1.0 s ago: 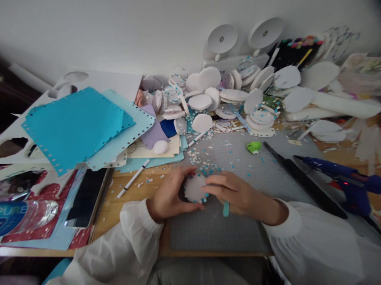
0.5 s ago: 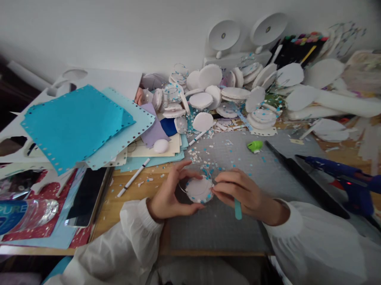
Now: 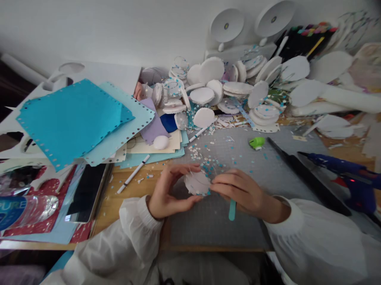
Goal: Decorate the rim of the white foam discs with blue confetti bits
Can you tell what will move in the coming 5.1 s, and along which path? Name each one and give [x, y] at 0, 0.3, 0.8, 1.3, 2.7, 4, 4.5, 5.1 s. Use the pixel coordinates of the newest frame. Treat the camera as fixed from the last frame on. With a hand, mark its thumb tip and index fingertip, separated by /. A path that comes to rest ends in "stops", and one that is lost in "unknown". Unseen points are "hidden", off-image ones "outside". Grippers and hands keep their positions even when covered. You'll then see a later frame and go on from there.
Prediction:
white foam disc with blue-dotted rim: [197, 183] [201, 184] [202, 180] [202, 179] [192, 178] [193, 174] [185, 166] [187, 174]
teal tweezers: [233, 206] [233, 207] [234, 209] [235, 210] [271, 179] [260, 168] [260, 164] [254, 166]
left hand: [201, 203]/[192, 177] [202, 201]/[202, 192] [198, 193]/[203, 192] [202, 202]/[205, 190] [199, 202]/[192, 163] [194, 186]/[187, 153] [188, 177]/[175, 150] [191, 186]/[181, 155]
right hand: [221, 193]/[211, 191] [223, 193]/[211, 190] [225, 193]/[213, 191] [226, 193]/[213, 191] [257, 164]/[242, 164] [253, 150]/[244, 170] [258, 147]/[248, 160] [252, 149]/[244, 159]

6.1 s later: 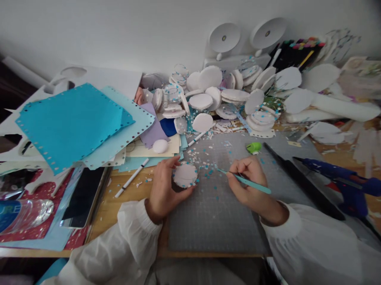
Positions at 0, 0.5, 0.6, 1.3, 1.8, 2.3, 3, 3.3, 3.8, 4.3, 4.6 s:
teal tweezers: [245, 180] [242, 179] [241, 175] [232, 175] [236, 202] [237, 200] [237, 203] [240, 199] [234, 193] [231, 190] [232, 189]
tiny white confetti bit: hidden hidden hidden hidden [201, 189] [200, 190] [200, 193] [202, 190] [201, 196] stops
left hand: [191, 184]/[181, 158] [192, 185]/[183, 157] [194, 187]/[182, 156] [199, 207]/[202, 216] [201, 196]/[205, 192] [201, 194]/[204, 197] [201, 195]/[208, 198] [201, 196]/[207, 198] [205, 202]/[204, 197] [203, 199]/[204, 198] [204, 200]/[204, 201]
right hand: [227, 176]/[240, 175] [227, 173]/[238, 171] [226, 172]/[235, 169] [219, 170]/[227, 172] [222, 198]/[239, 202] [224, 197]/[239, 198] [224, 198]/[240, 201] [227, 196]/[242, 198] [222, 190]/[235, 187] stops

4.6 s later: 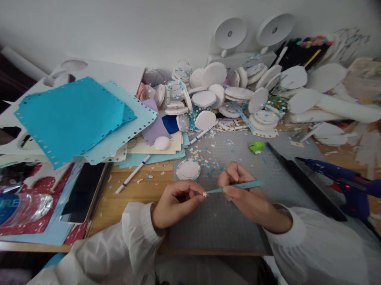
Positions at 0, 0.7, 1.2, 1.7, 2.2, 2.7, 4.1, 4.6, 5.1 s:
teal tweezers: [236, 187] [241, 174] [238, 190] stops
tiny white confetti bit: [205, 194] [216, 177] [206, 193] stops
left hand: [206, 197]/[206, 199] [211, 213]/[191, 225] [209, 196]/[211, 202] [207, 196]/[211, 201] [207, 195]/[210, 202] [206, 193]/[208, 203] [207, 196]/[205, 201] stops
right hand: [227, 186]/[238, 183] [234, 172]/[245, 171] [226, 189]/[239, 186] [226, 187]/[240, 185] [227, 188]/[241, 189] [228, 187]/[242, 187] [228, 188]/[240, 186] [226, 189]/[238, 188] [226, 190]/[238, 187]

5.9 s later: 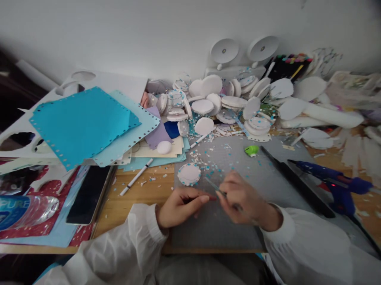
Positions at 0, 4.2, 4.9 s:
teal tweezers: [223, 193] [199, 216] [199, 208]
blue hot glue gun: [332, 179] hidden [240, 163]
tiny white confetti bit: [205, 177] [202, 185] [202, 181]
left hand: [210, 197]/[209, 214] [207, 195]/[204, 210] [207, 189]/[204, 208]

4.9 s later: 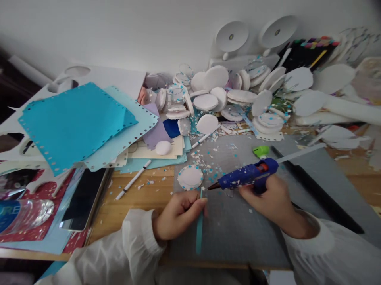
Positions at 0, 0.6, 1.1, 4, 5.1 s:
teal tweezers: [200, 221] [200, 222] [201, 222] [200, 233] [205, 232]
blue hot glue gun: [250, 174] [247, 174] [247, 173] [358, 178] [358, 178]
left hand: [209, 199]/[205, 219] [209, 201]/[206, 221] [211, 202]/[207, 222] [208, 207]/[208, 222] [214, 202]/[193, 219]

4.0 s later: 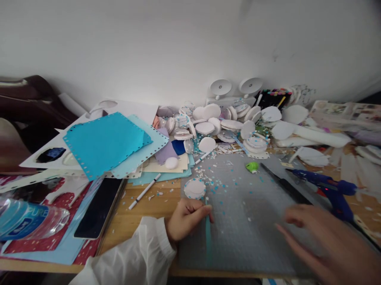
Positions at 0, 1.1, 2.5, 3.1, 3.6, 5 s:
white foam disc with blue-dotted rim: [195, 188] [195, 188] [195, 188] [195, 188] [195, 188] [204, 199]
teal tweezers: [208, 231] [212, 230] [243, 207] [248, 200] [245, 198] hidden
tiny white confetti bit: [207, 199] hidden [216, 191] [218, 189] [215, 192] hidden
left hand: [213, 205]/[214, 225] [218, 203]/[201, 221] [199, 203]/[194, 218] [198, 201]/[201, 200] [201, 199]/[201, 195] [209, 210]/[210, 206]

